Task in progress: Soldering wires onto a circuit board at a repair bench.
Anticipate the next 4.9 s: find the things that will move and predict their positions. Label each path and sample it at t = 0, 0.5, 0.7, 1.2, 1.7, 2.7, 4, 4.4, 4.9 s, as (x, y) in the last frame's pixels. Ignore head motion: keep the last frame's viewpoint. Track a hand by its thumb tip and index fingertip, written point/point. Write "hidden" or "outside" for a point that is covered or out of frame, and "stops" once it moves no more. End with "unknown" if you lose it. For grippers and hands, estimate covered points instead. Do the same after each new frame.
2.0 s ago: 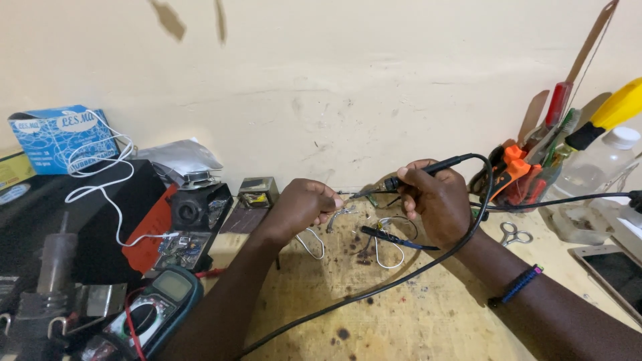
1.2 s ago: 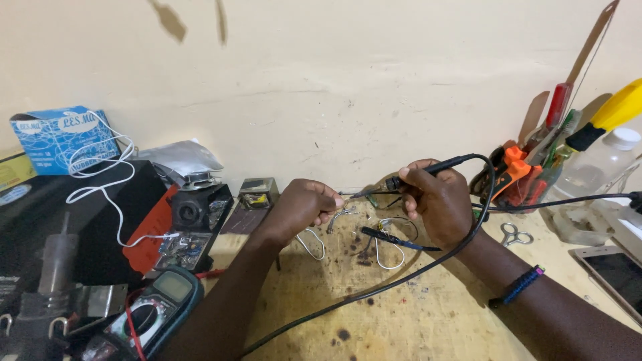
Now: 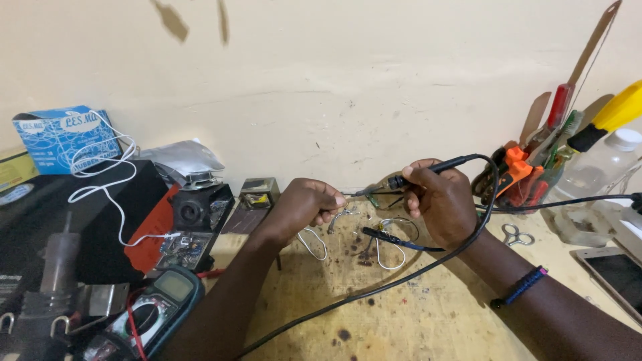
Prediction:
black soldering iron: (409, 178) (410, 176) (409, 176) (396, 142) (398, 160) (406, 171) stops
short white wire: (317, 247) (316, 247) (316, 247) (295, 247) (302, 241) (311, 245) (318, 245) stops
left hand: (338, 201)/(343, 202) (337, 201)/(343, 202) (337, 200)/(342, 202) (305, 214)/(306, 213) (319, 197)/(321, 200) (337, 201)/(340, 204) (344, 203)/(344, 207) stops
right hand: (406, 172)/(406, 172) (408, 171)/(408, 171) (408, 171)/(408, 170) (385, 145)/(387, 145) (392, 153)/(396, 159) (401, 161)/(401, 167) (400, 164)/(398, 168) stops

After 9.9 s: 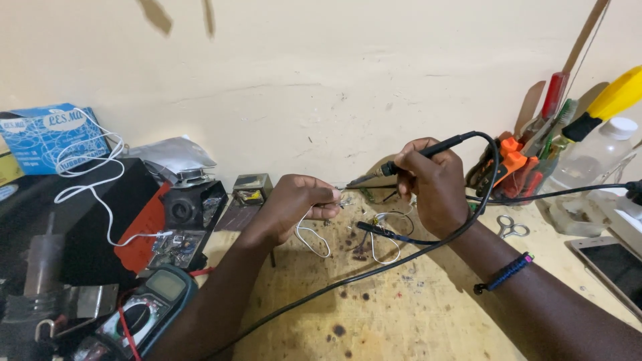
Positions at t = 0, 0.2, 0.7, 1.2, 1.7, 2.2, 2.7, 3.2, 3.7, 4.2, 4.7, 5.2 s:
black soldering iron: (403, 162) (404, 163) (405, 164) (404, 165) (405, 165) (405, 165) (405, 165) (405, 165) (406, 165) (397, 165) (275, 179) (351, 144)
short white wire: (312, 240) (311, 240) (312, 240) (312, 241) (312, 241) (312, 241) (312, 241) (312, 240) (312, 241) (272, 236) (246, 246) (254, 239)
left hand: (336, 195)/(338, 196) (336, 193)/(338, 196) (334, 194)/(339, 196) (335, 193)/(340, 196) (335, 193)/(340, 196) (335, 194)/(339, 196) (335, 194)/(340, 196) (335, 193)/(339, 196) (334, 192)/(339, 195) (264, 181)/(268, 180) (237, 194)/(233, 197) (268, 172)/(276, 172)
right hand: (398, 158)/(399, 156) (400, 160)/(401, 156) (401, 165)/(402, 156) (403, 164)/(403, 154) (403, 164)/(404, 154) (404, 164)/(405, 155) (403, 164)/(404, 156) (403, 164)/(404, 156) (404, 162)/(404, 155) (391, 160)/(392, 154) (261, 187)/(263, 178) (339, 150)/(342, 143)

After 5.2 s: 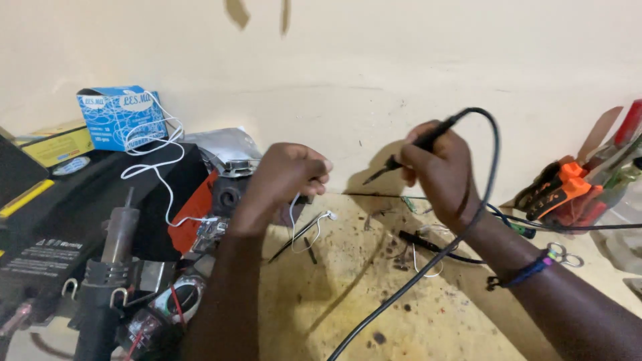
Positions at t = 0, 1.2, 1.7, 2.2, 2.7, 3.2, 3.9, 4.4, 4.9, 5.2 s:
black soldering iron: (411, 150) (451, 177) (445, 183) (447, 181) (464, 180) (476, 179) (491, 186) (520, 159) (510, 178) (507, 180)
short white wire: (301, 234) (354, 250) (355, 250) (356, 250) (353, 249) (347, 250) (353, 249) (372, 243) (377, 235) (378, 236)
left hand: (323, 169)/(327, 170) (399, 209)/(403, 210) (402, 211)/(408, 207) (407, 215)/(412, 214) (395, 203)/(399, 201) (376, 201)/(379, 205) (385, 202)/(389, 203) (420, 195)/(420, 196) (408, 199)/(415, 193) (409, 201)/(425, 185)
right hand: (398, 155)/(401, 148) (429, 202)/(427, 180) (424, 208)/(422, 186) (429, 204)/(424, 183) (448, 186)/(433, 177) (470, 194)/(449, 184) (477, 195)/(462, 180) (504, 179)/(484, 167) (488, 190)/(476, 182) (487, 193)/(475, 184)

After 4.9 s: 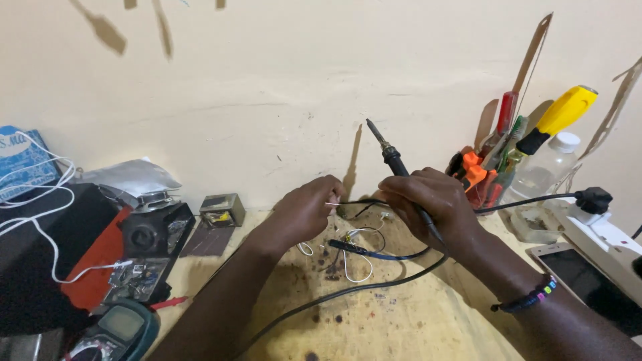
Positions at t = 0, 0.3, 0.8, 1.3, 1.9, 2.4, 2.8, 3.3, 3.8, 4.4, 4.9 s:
black soldering iron: (404, 178) (402, 181) (391, 191) (388, 186) (387, 221) (360, 212) (347, 221) (350, 212) (357, 194) (360, 189) (359, 194)
short white wire: (306, 249) (306, 251) (288, 267) (276, 266) (276, 269) (283, 276) (281, 278) (273, 268) (283, 265) (293, 253) (275, 256)
small green circuit board with attached cables: hidden hidden hidden (312, 227) (309, 237) (317, 245) (323, 252) (321, 250) (326, 232) hidden hidden
left hand: (332, 209)/(338, 201) (332, 210)/(346, 192) (315, 220)/(331, 205) (303, 224)/(307, 208) (307, 227)/(312, 217) (314, 246)/(327, 233) (317, 258)/(325, 244) (307, 234)/(313, 221) (314, 223)/(322, 227) (317, 200)/(322, 203) (303, 211)/(310, 227)
right hand: (388, 193)/(376, 186) (388, 196)/(375, 189) (380, 207)/(363, 202) (375, 215)/(362, 193) (397, 259)/(380, 244) (363, 232)/(341, 226) (344, 238)/(322, 226) (353, 230)/(329, 219) (356, 216)/(335, 209) (359, 216)/(334, 203) (354, 218)/(334, 205)

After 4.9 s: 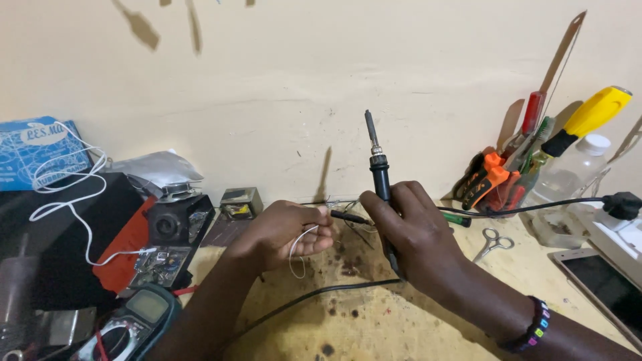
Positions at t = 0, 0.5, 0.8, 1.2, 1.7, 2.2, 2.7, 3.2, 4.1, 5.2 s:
black soldering iron: (383, 191) (355, 224) (392, 187) (390, 195) (402, 190) stops
short white wire: (296, 250) (311, 249) (313, 250) (330, 253) (300, 261) (300, 265) (308, 258) (314, 252) (336, 245) (342, 227)
small green circuit board with attached cables: hidden hidden (338, 198) (359, 213) (366, 211) stops
left hand: (324, 206)/(330, 222) (338, 200)/(344, 213) (347, 205)/(349, 221) (359, 229)/(366, 233) (337, 218)/(333, 200) (344, 206)/(347, 206) (349, 212)/(354, 200) (352, 214)/(361, 203) (358, 206)/(359, 200) (351, 203)/(357, 195)
right hand: (378, 214)/(358, 200) (335, 266)/(334, 227) (373, 211)/(366, 199) (364, 215)/(364, 205) (374, 206)/(375, 198) (377, 204)/(378, 195) (378, 205)/(379, 193) (377, 204)/(378, 194) stops

